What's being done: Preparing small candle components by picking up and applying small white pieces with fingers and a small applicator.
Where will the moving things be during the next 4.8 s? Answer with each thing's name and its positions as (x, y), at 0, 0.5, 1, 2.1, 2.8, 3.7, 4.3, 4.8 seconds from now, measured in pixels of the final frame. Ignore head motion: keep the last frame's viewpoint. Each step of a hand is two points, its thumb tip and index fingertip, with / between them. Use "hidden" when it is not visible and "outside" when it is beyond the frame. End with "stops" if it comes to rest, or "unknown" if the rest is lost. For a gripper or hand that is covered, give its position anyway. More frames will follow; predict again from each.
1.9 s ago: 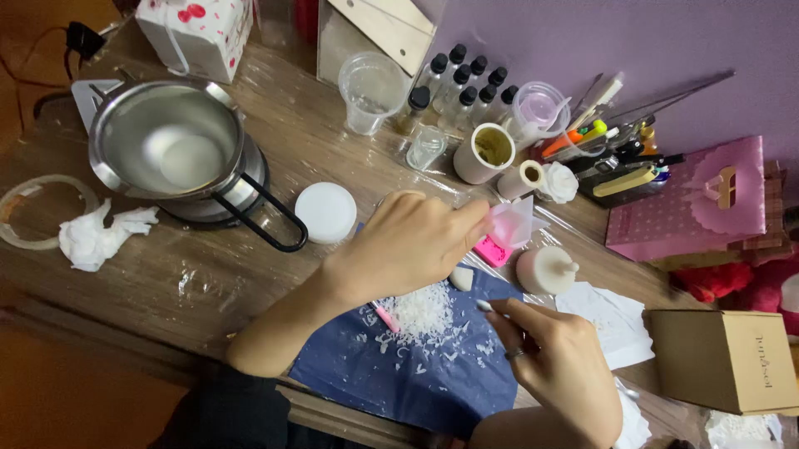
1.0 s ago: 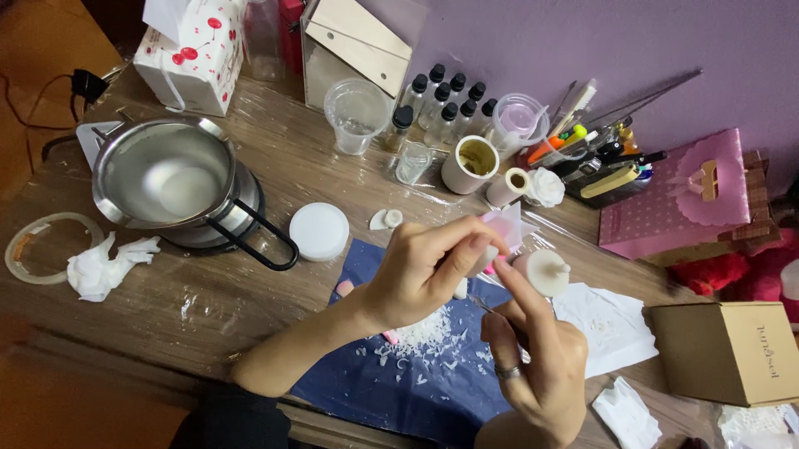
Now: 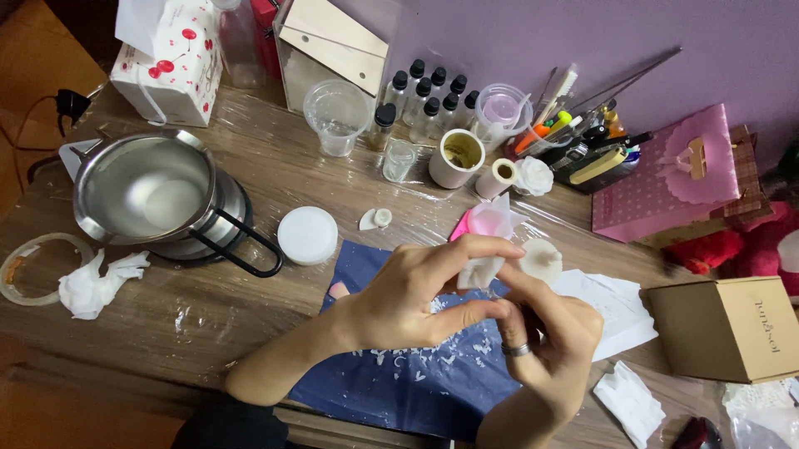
white wax chunk: (479, 272) (476, 298) (479, 284) (479, 298) (476, 308) (471, 308) (458, 304) (473, 293)
small metal carving tool: (497, 298) (503, 302) (499, 314) (495, 320) (499, 325) hidden hidden hidden
left hand: (505, 318)/(514, 255) (504, 335)/(515, 294) (500, 336)/(516, 247) (508, 331)/(507, 273) (508, 341)/(510, 281) (509, 328)/(502, 271) (504, 314)/(500, 289) (493, 326)/(517, 281)
right hand: (502, 308)/(502, 274) (523, 330)/(508, 288) (498, 315)/(506, 273) (505, 327)/(495, 325) (504, 332)/(490, 320) (516, 309)/(488, 302) (516, 295)/(482, 279) (526, 315)/(498, 299)

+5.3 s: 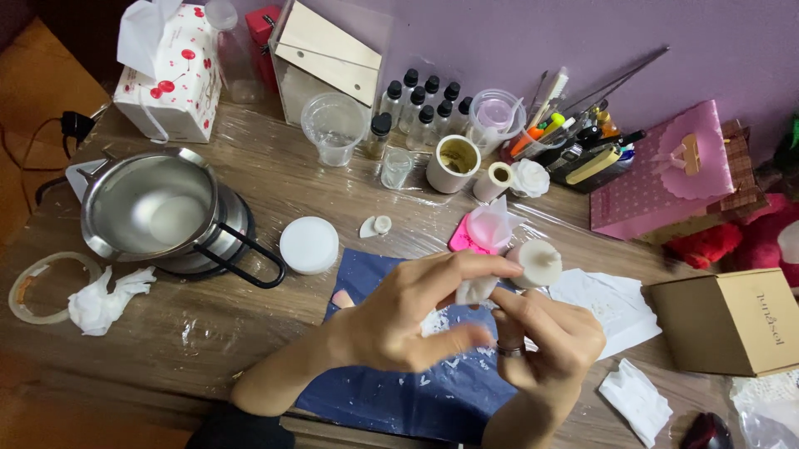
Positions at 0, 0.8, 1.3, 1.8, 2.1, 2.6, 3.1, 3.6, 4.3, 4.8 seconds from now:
white wax chunk: (476, 289) (466, 295) (464, 295) (465, 295) (465, 292) (451, 289) (468, 278) (475, 275) (472, 288) (467, 298)
small metal carving tool: hidden hidden hidden hidden hidden (504, 310) (488, 299) (490, 291) (496, 293) (486, 312)
left hand: (492, 341)/(510, 272) (493, 322)/(501, 276) (498, 307)/(498, 289) (504, 296)/(492, 285) (502, 301)/(506, 283) (474, 314)/(481, 297) (476, 271)/(507, 272) (501, 306)/(499, 259) (504, 319)/(498, 269) (503, 339)/(494, 281)
right hand: (520, 328)/(489, 294) (524, 314)/(486, 298) (512, 288)/(483, 273) (526, 289)/(495, 273) (533, 290)/(501, 273) (511, 312)/(503, 300) (498, 303)/(501, 298) (516, 298)/(491, 292) (512, 297)/(499, 295) (507, 319)/(483, 309)

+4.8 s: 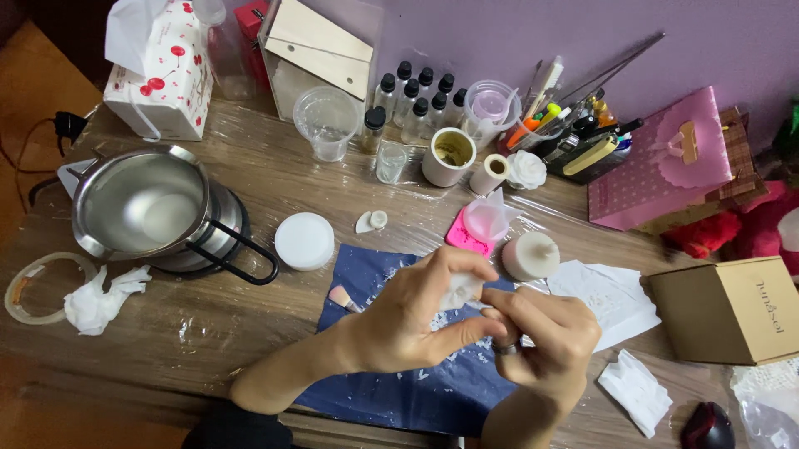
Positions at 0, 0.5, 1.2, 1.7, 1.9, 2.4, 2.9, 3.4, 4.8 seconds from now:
white wax chunk: (459, 291) (460, 294) (464, 283) (467, 298) (468, 291) (459, 286) (453, 283) (444, 260) (457, 253)
left hand: (495, 331)/(486, 273) (495, 327)/(482, 277) (457, 285)/(498, 262) (491, 328)/(491, 281) (484, 311)/(488, 275) (489, 301)/(483, 270) (487, 291)/(478, 272) (480, 259)/(473, 254) (445, 246)/(478, 251)
right hand: (500, 312)/(476, 301) (515, 328)/(479, 307) (490, 305)/(479, 300) (500, 315)/(482, 310) (504, 305)/(479, 306) (515, 300)/(472, 270) (514, 282)/(470, 263) (490, 258)/(476, 274) (481, 294)/(487, 248)

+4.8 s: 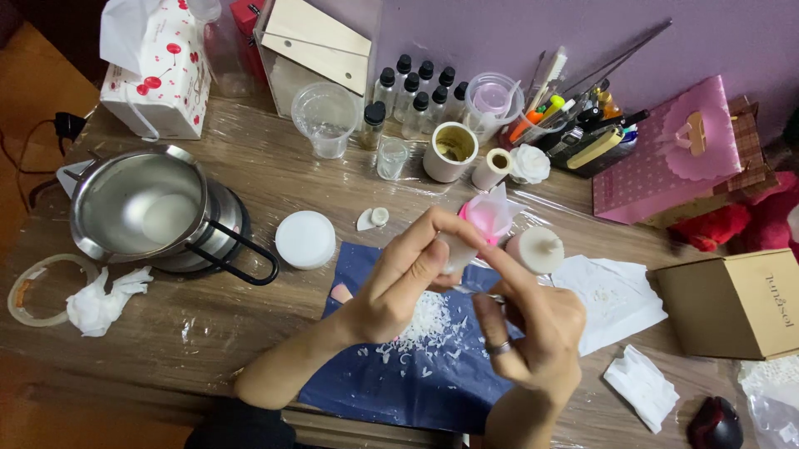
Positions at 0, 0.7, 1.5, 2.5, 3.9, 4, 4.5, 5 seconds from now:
white wax chunk: (456, 253) (460, 281) (466, 304) (463, 300) (449, 286) (450, 288) (459, 281) (475, 288)
small metal carving tool: (472, 292) (470, 306) (464, 322) (464, 313) (508, 300) (505, 300) (493, 298) (482, 316)
left hand: (444, 247)/(478, 250) (452, 269)/(468, 277) (461, 286)/(470, 301) (459, 286)/(466, 293) (446, 271)/(450, 292) (448, 273)/(449, 290) (455, 269)/(475, 275) (473, 294)/(492, 291)
right hand: (482, 294)/(488, 247) (476, 305)/(475, 265) (472, 329)/(467, 277) (471, 316)/(465, 275) (513, 299)/(507, 294) (510, 300)/(503, 293) (499, 304)/(483, 288) (494, 322)/(519, 248)

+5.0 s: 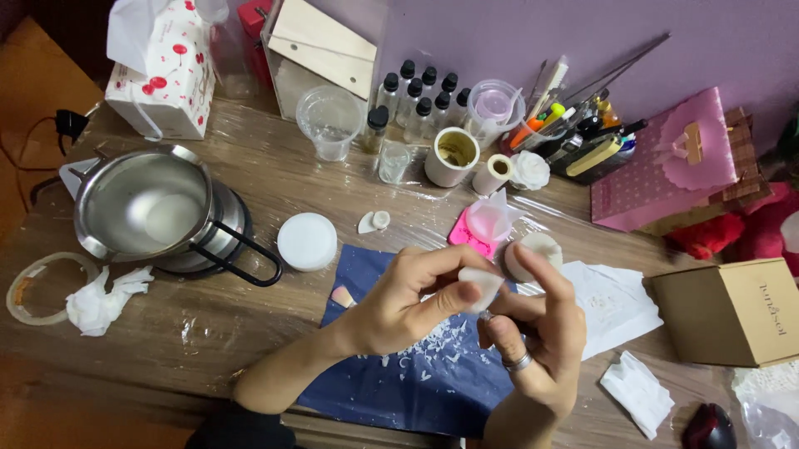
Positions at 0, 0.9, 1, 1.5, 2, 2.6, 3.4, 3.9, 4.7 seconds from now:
white wax chunk: (479, 288) (462, 291) (463, 293) (462, 302) (463, 299) (466, 299) (459, 272) (456, 275) (466, 295)
small metal carving tool: (486, 316) (461, 309) (460, 309) (463, 319) (465, 313) (477, 306) (484, 291) (479, 299) (470, 313)
left hand: (479, 294)/(496, 292) (458, 268)/(459, 298) (456, 272)/(451, 299) (452, 283)/(466, 303) (455, 281)/(455, 313) (457, 280)/(462, 306) (472, 278)/(449, 281) (464, 287)/(423, 293) (463, 278)/(443, 307)
right hand: (497, 322)/(522, 250) (465, 313)/(467, 268) (464, 314)/(468, 267) (465, 326)/(461, 275) (476, 310)/(466, 276) (495, 311)/(469, 274) (495, 294)/(477, 269) (491, 305)/(475, 283) (473, 324)/(467, 270)

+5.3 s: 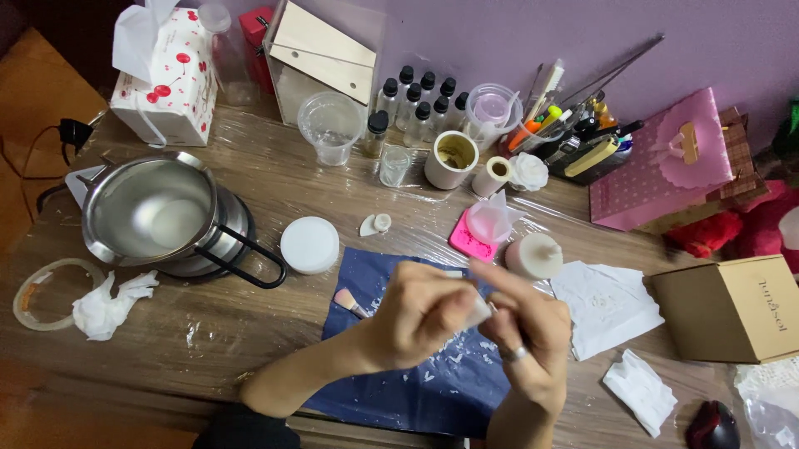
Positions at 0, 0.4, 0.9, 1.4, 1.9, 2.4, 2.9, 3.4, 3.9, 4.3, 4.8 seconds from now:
white wax chunk: (476, 311) (462, 295) (462, 300) (460, 308) (460, 306) (456, 295) (460, 302) stops
small metal carving tool: (491, 307) (461, 315) (456, 321) (467, 323) (478, 307) (460, 315) (475, 307) (459, 318) (463, 319) (466, 315) (468, 304)
left hand: (469, 300)/(449, 323) (454, 274)/(437, 312) (459, 272)/(428, 313) (458, 279)/(436, 322) (462, 273)/(440, 324) (452, 263)/(434, 314) (454, 272)/(444, 322) (452, 271)/(460, 309) (449, 268)/(437, 315) (456, 271)/(443, 320) (453, 271)/(443, 323)
right hand: (499, 314)/(473, 265) (463, 320)/(461, 267) (462, 325)/(466, 267) (469, 333)/(472, 277) (484, 310)/(469, 275) (468, 320)/(465, 265) (477, 316)/(464, 274) (463, 319)/(461, 275) (468, 323)/(460, 270) (479, 316)/(464, 277) (484, 313)/(459, 276)

